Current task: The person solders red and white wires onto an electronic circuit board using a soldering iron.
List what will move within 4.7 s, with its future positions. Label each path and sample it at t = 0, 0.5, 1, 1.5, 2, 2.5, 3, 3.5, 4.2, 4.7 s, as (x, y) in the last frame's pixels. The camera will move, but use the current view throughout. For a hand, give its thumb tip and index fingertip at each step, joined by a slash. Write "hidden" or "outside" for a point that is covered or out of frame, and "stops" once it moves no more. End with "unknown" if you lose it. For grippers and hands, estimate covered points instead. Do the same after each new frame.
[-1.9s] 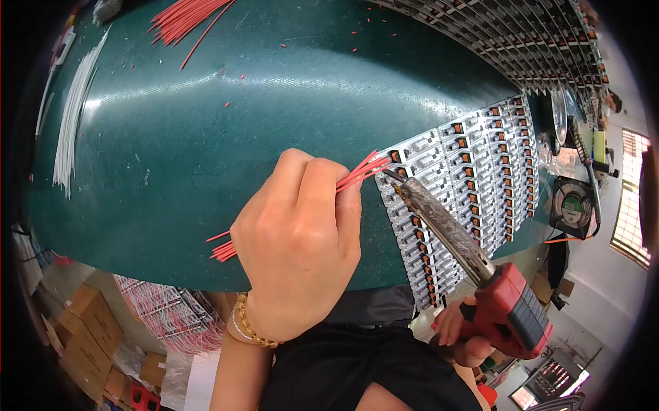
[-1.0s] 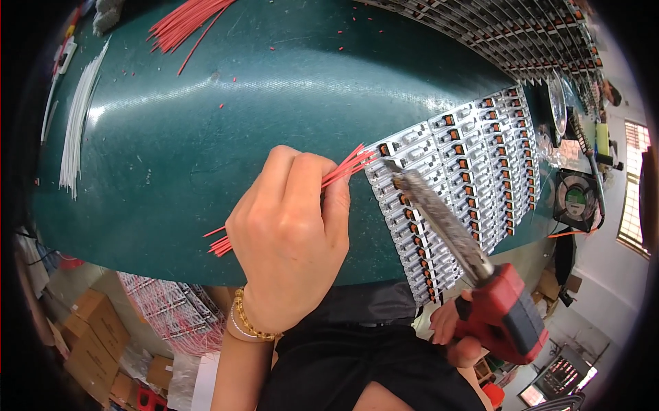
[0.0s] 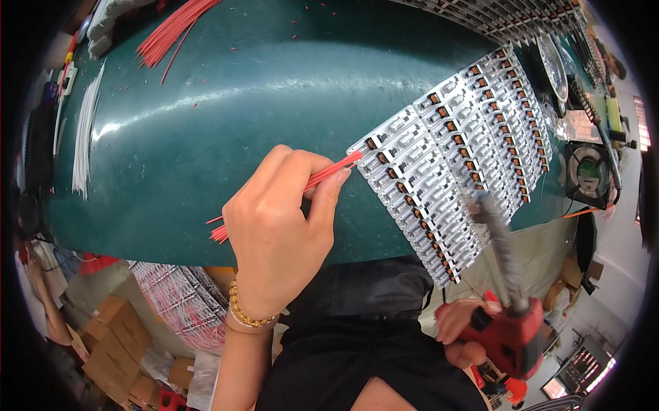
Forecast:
red soldering gun: (512, 308) (469, 278) (472, 283) (483, 278) (470, 285) (469, 290) (484, 292) (463, 296) (482, 295) (460, 296)
bunch of red wires: (288, 195) (292, 195) (296, 193) (267, 168) (297, 210) (297, 211) (303, 215) (308, 222) (319, 227) (319, 233)
left hand: (333, 173)/(324, 175) (332, 170)/(322, 172) (339, 169)/(328, 172) (273, 155)/(272, 146) (336, 183)/(323, 185) (339, 183)/(327, 183) (345, 202)/(333, 198) (349, 203)/(341, 203) (346, 214)/(339, 213) (356, 214)/(353, 215)
right hand: (478, 373)/(495, 302) (459, 340)/(435, 320) (438, 346)/(437, 322) (463, 349)/(453, 273) (462, 349)/(436, 324) (441, 354)/(434, 328) (470, 358)/(458, 281) (434, 355)/(434, 331) (471, 355)/(457, 282) (437, 349)/(434, 330)

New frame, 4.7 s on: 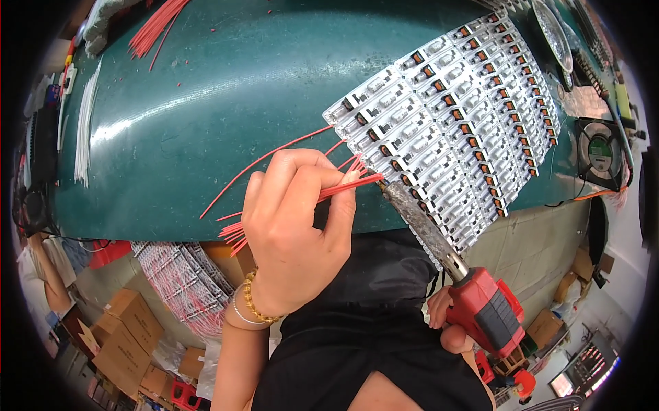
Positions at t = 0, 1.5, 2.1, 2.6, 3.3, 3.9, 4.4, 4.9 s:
red soldering gun: (464, 283) (480, 293) (482, 299) (478, 296) (480, 295) (480, 300) (480, 301) (486, 301)
bunch of red wires: (301, 206) (311, 213) (322, 224) (325, 222) (324, 220) (331, 224) stops
left hand: (342, 186)/(336, 186) (351, 195)/(348, 195) (364, 208)/(360, 212) (362, 205)/(361, 211) (360, 203)/(360, 206) (367, 215)/(365, 212) (368, 215)/(366, 215) (362, 209)/(361, 202)
right hand: (437, 341)/(437, 320) (455, 352)/(445, 327) (462, 357)/(451, 320) (448, 344)/(442, 328) (459, 345)/(445, 326) (466, 354)/(447, 331) (456, 355)/(444, 328) (469, 360)/(460, 308)

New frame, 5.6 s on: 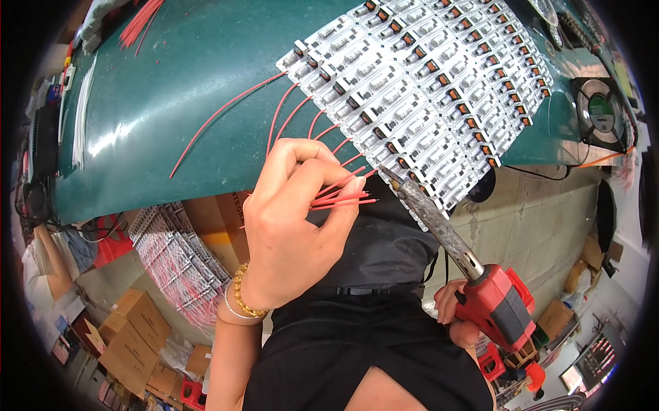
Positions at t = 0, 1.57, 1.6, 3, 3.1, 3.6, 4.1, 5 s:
red soldering gun: (479, 282) (484, 290) (484, 290) (486, 295) (482, 293) (488, 296) (490, 304) (502, 307)
bunch of red wires: (314, 202) (328, 212) (328, 211) (338, 216) (338, 217) (340, 217) (355, 223) (357, 242)
left hand: (347, 185)/(342, 178) (362, 192)/(353, 190) (362, 192)/(353, 189) (372, 205)/(364, 202) (374, 204)/(366, 200) (373, 203)/(365, 202) (384, 218)/(379, 215) (383, 231)/(381, 229)
right hand: (461, 344)/(443, 314) (464, 348)/(448, 320) (459, 349)/(447, 319) (469, 349)/(452, 322) (462, 350)/(449, 321) (467, 351)/(451, 320) (472, 353)/(464, 321) (484, 371)/(489, 296)

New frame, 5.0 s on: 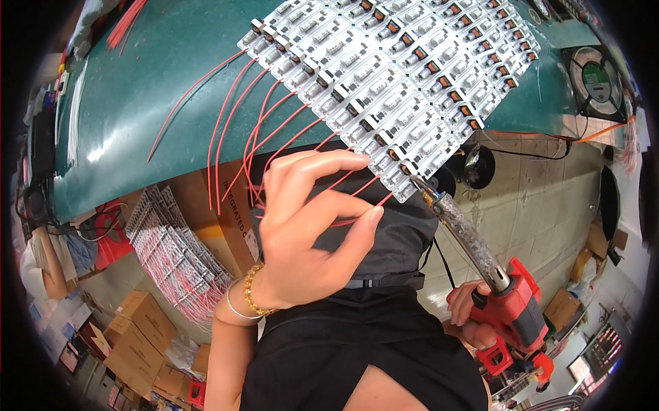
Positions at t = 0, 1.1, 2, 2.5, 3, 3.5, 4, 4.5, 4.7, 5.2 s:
red soldering gun: (501, 293) (501, 299) (488, 300) (515, 267) (530, 172) (527, 157) (532, 166) (534, 183) (531, 193) (467, 152)
bunch of red wires: (335, 220) (347, 217) (285, 160) stops
bunch of white wires: hidden hidden hidden hidden (76, 113) (73, 109) (77, 79) (104, 70) (154, 84) (199, 104)
white circuit board panel: (397, 62) (397, 62) (395, 58) (393, 57) (415, 54) stops
right hand: (483, 365)/(485, 280) (489, 356)/(477, 294) (473, 344)/(467, 302) (497, 337)/(488, 264) (525, 236)/(507, 168) (523, 217)/(505, 159) (525, 220)/(508, 166) (523, 250)/(510, 181) (511, 274)/(502, 179) (451, 276)/(434, 161)

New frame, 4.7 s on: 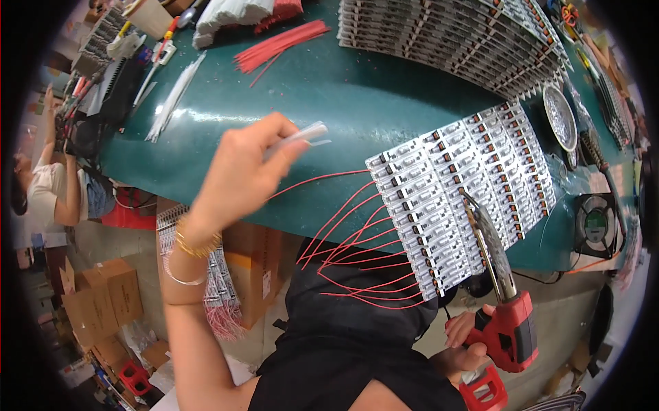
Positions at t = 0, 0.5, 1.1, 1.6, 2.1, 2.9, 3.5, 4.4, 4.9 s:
red soldering gun: (508, 308) (475, 280) (476, 287) (473, 289) (465, 294) (477, 296) (469, 300) (468, 298) (478, 300)
bunch of white wires: (283, 147) (314, 185) (316, 186) (317, 186) (319, 188) (322, 190) (320, 196) (322, 197) (326, 195)
left hand: (299, 146)/(293, 147) (346, 171)/(337, 172) (349, 175)/(340, 173) (350, 175)/(340, 173) unknown
right hand: (481, 355)/(492, 296) (448, 343)/(452, 277) (443, 352)/(447, 294) (450, 350)/(447, 296) (447, 354)/(452, 293) (460, 356)/(454, 288) (448, 352)/(428, 345) (441, 362)/(443, 295) (460, 362)/(459, 290)

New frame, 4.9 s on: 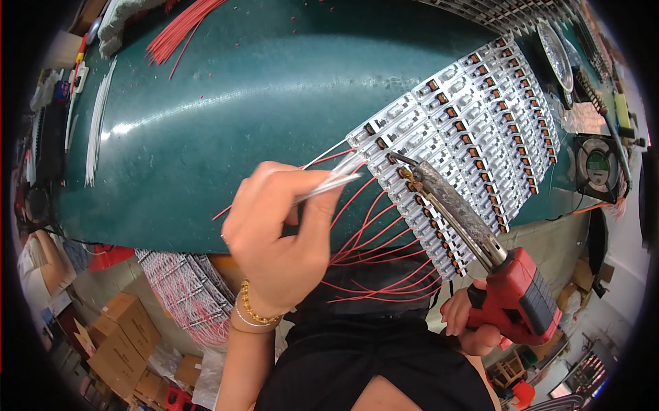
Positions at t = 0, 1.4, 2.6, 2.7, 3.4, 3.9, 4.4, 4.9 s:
red soldering gun: (502, 275) (489, 284) (490, 292) (485, 291) (495, 290) (486, 287) (488, 290) (583, 256)
bunch of white wires: (301, 197) (302, 205) (308, 215) (307, 216) (309, 213) (308, 212) (309, 215) (286, 212)
left hand: (324, 179)/(317, 179) (338, 186)/(334, 192) (346, 197)/(343, 202) (346, 195)/(343, 202) (349, 194)/(344, 202) (349, 192)/(345, 198) (353, 192)/(342, 204) (296, 195)/(295, 199)
right hand: (494, 350)/(478, 261) (474, 352)/(456, 313) (473, 350)/(454, 330) (470, 350)/(452, 328) (478, 361)/(468, 281) (474, 341)/(453, 330) (471, 365)/(463, 286) (557, 314)/(557, 239)

